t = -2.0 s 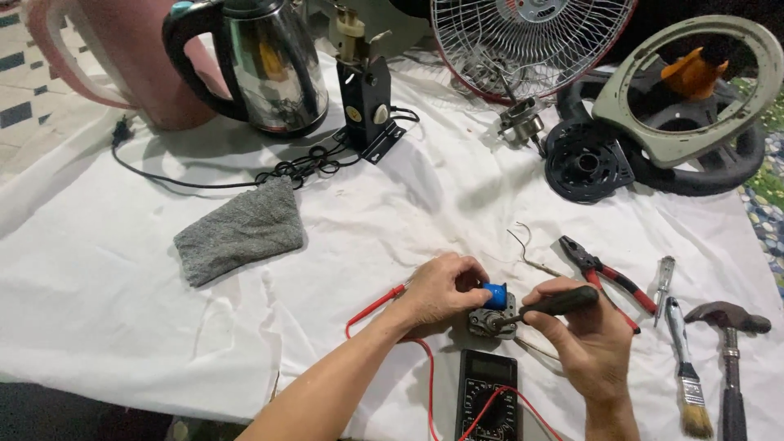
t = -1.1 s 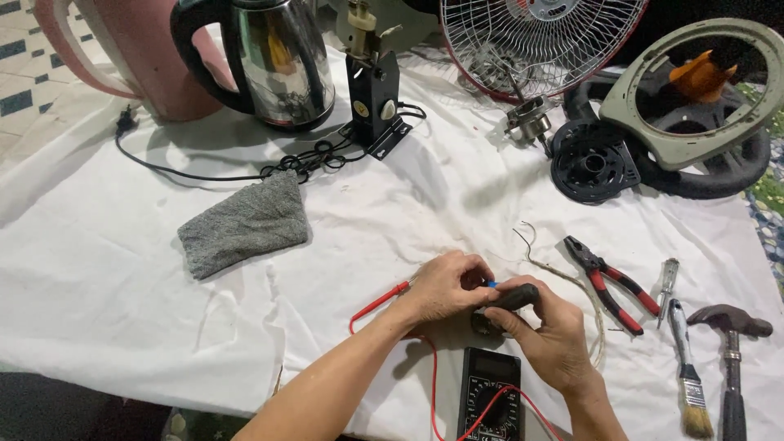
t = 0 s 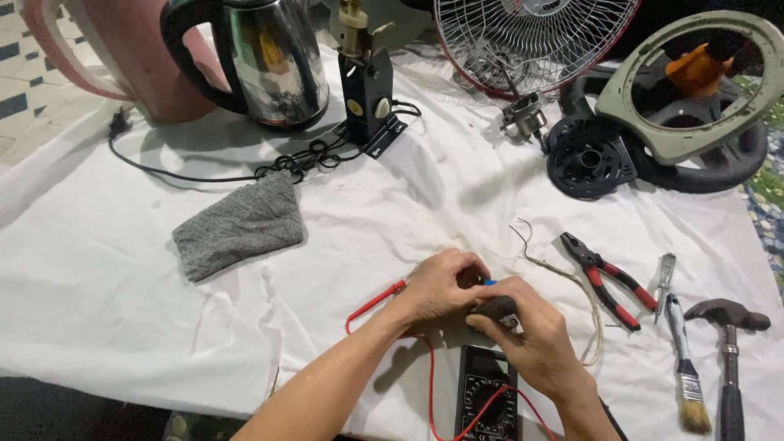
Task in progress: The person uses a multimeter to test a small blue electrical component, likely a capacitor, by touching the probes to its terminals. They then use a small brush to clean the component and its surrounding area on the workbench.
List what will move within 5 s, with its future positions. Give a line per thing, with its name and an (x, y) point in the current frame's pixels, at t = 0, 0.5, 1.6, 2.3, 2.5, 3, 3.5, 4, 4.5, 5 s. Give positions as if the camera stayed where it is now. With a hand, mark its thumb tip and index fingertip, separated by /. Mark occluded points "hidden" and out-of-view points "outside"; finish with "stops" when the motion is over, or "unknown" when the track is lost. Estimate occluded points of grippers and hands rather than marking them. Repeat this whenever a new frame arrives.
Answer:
black-handled screwdriver: (494, 307) (547, 295) (543, 273) stops
small black-handled paintbrush: (685, 361) (685, 361) (685, 361) (688, 351) (736, 338) (544, 266) (584, 278) (576, 277) (585, 282) (586, 290)
right hand: (472, 319)/(479, 297) (527, 305)/(539, 261) (707, 307)/(700, 312) (682, 348)/(688, 359) (734, 340)/(724, 341) (533, 268)/(535, 258) (571, 276)/(576, 268) (563, 271)/(573, 259) (573, 271)/(575, 271) (574, 280)/(580, 274)

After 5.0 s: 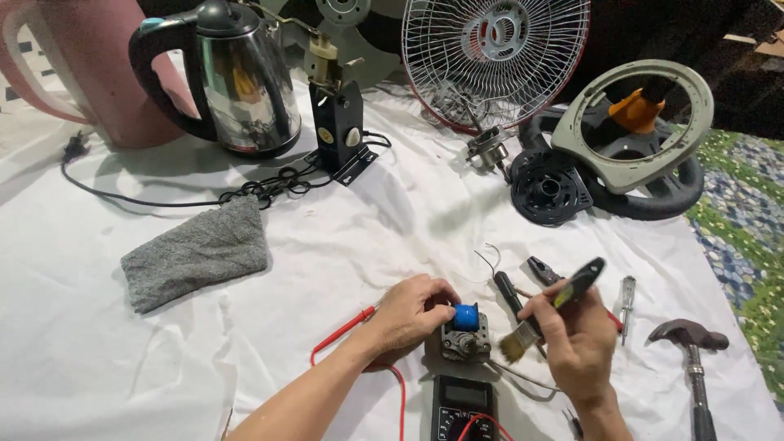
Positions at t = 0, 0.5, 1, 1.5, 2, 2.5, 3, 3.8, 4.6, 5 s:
small black-handled paintbrush: (550, 310) (532, 308) (537, 302) (554, 307) (533, 322) (525, 357) (500, 354) (463, 305) (471, 300) (477, 299)
left hand: (448, 312)/(457, 306) (448, 312)/(458, 306) (448, 311)/(457, 305) (449, 313)/(457, 306) (448, 312)/(457, 305) (448, 310)/(456, 304) (448, 310)/(456, 303) (439, 277)/(456, 304) (443, 280)/(439, 308) (444, 279)/(456, 303)
right hand: (539, 302)/(544, 296) (520, 305)/(525, 294) (523, 299)/(536, 287) (540, 299)/(548, 293) (518, 319)/(521, 311) (508, 351)/(521, 347) (481, 358)/(484, 345) (450, 308)/(461, 298) (451, 311)/(455, 299) (458, 312)/(465, 299)

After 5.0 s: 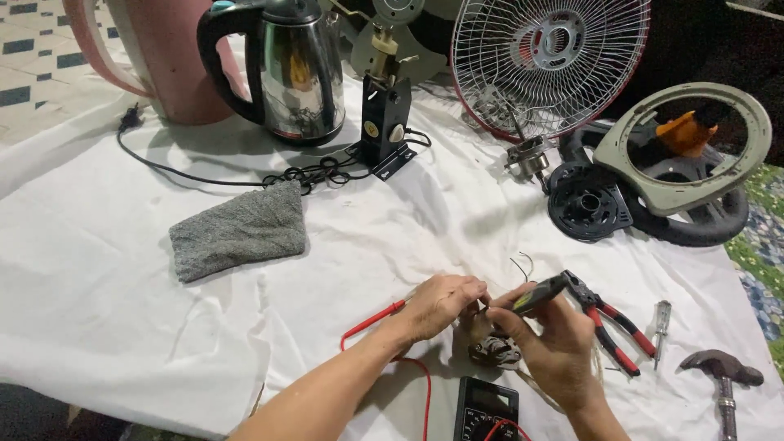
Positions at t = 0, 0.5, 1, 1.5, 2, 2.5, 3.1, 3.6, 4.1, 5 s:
small black-handled paintbrush: (517, 306) (505, 305) (516, 301) (500, 309) (496, 307) (528, 299) (575, 282) (580, 285) (562, 287) (563, 280)
left hand: (481, 282)/(489, 308) (479, 281)/(487, 308) (479, 281)/(489, 307) (478, 281)/(484, 308) (478, 282)/(466, 309) (478, 282)/(479, 307) (482, 284)/(491, 296) (489, 298)/(489, 294) (493, 304)/(490, 295) (492, 305)/(489, 294)
right hand: (494, 316)/(503, 305) (487, 306)/(499, 297) (497, 305)/(507, 295) (479, 318)/(490, 297) (476, 312)/(487, 296) (504, 301)/(517, 286) (554, 281)/(563, 275) (574, 271)/(575, 276) (546, 275)/(551, 279) (553, 271)/(554, 270)

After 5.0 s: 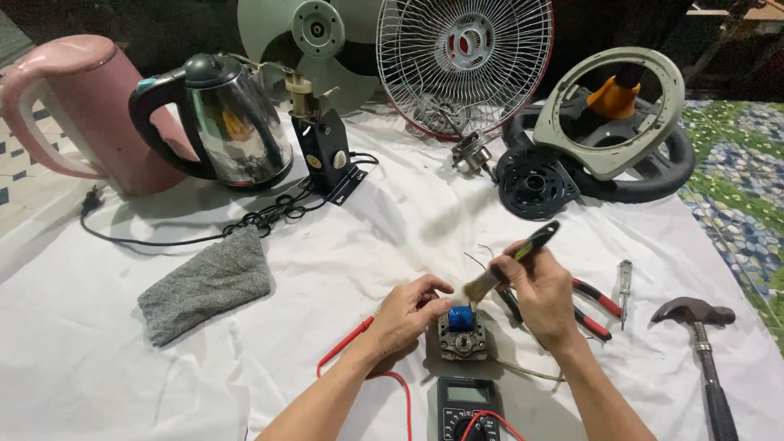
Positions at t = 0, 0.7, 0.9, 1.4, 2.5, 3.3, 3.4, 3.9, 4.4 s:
small black-handled paintbrush: (510, 262) (519, 262) (512, 274) (525, 267) (492, 295) (506, 277) (514, 268) (500, 288) (507, 288)
right hand: (498, 256)/(501, 255) (501, 258)/(506, 262) (496, 265)/(502, 270) (512, 257)/(515, 260) (479, 296)/(480, 293) (494, 269)/(498, 270) (504, 262)/(509, 261) (488, 288)/(488, 281) (495, 285)/(497, 281)

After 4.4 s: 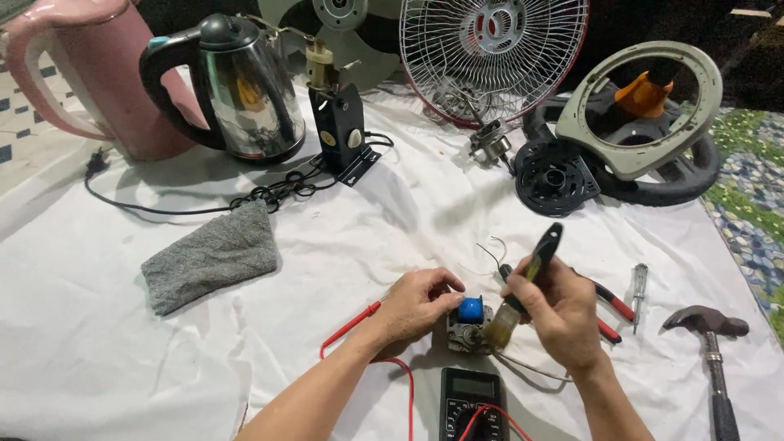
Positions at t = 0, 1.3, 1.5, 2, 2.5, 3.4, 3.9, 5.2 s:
small black-handled paintbrush: (524, 285) (520, 284) (547, 283) (495, 310) (488, 314) (490, 318) (480, 327) (486, 326)
right hand: (512, 281)/(514, 277) (509, 280)/(509, 278) (539, 268)/(531, 266) (486, 328)/(486, 336) (481, 325)/(485, 336) (483, 334)/(482, 338) (461, 336)/(491, 342) (474, 341)/(465, 338)

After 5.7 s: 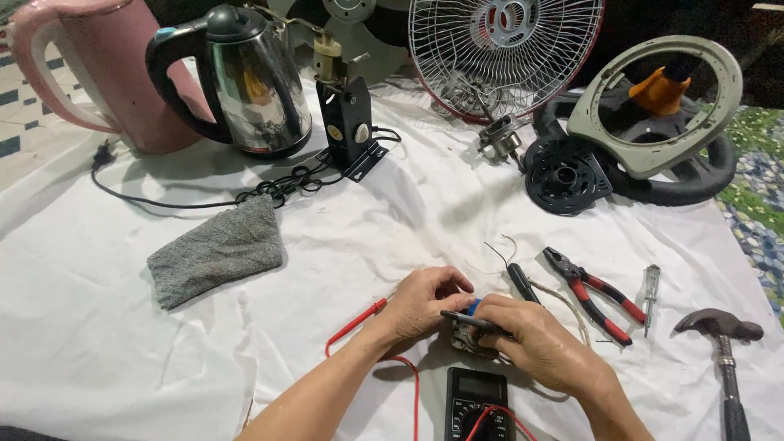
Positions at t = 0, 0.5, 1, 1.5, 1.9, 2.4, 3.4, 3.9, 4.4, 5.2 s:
small black-handled paintbrush: (490, 326) (487, 326) (533, 302) (515, 304) (547, 279) (552, 276) (531, 320) (497, 336) (507, 298) (499, 306)
left hand: (470, 299)/(471, 297) (470, 299)/(469, 296) (469, 300)/(469, 297) (471, 301)/(470, 298) (470, 301)/(471, 297) (469, 301)/(470, 297) (469, 301)/(468, 297) (469, 301)/(470, 297) (457, 274)/(469, 292) (453, 263)/(471, 289)
right hand: (480, 339)/(477, 338) (484, 337)/(481, 340) (515, 300)/(503, 304) (495, 312)/(492, 315) (526, 277)/(524, 280) (531, 268)/(530, 276) (500, 322)/(499, 331) (472, 340)/(472, 346) (491, 300)/(486, 303) (484, 302)/(485, 303)

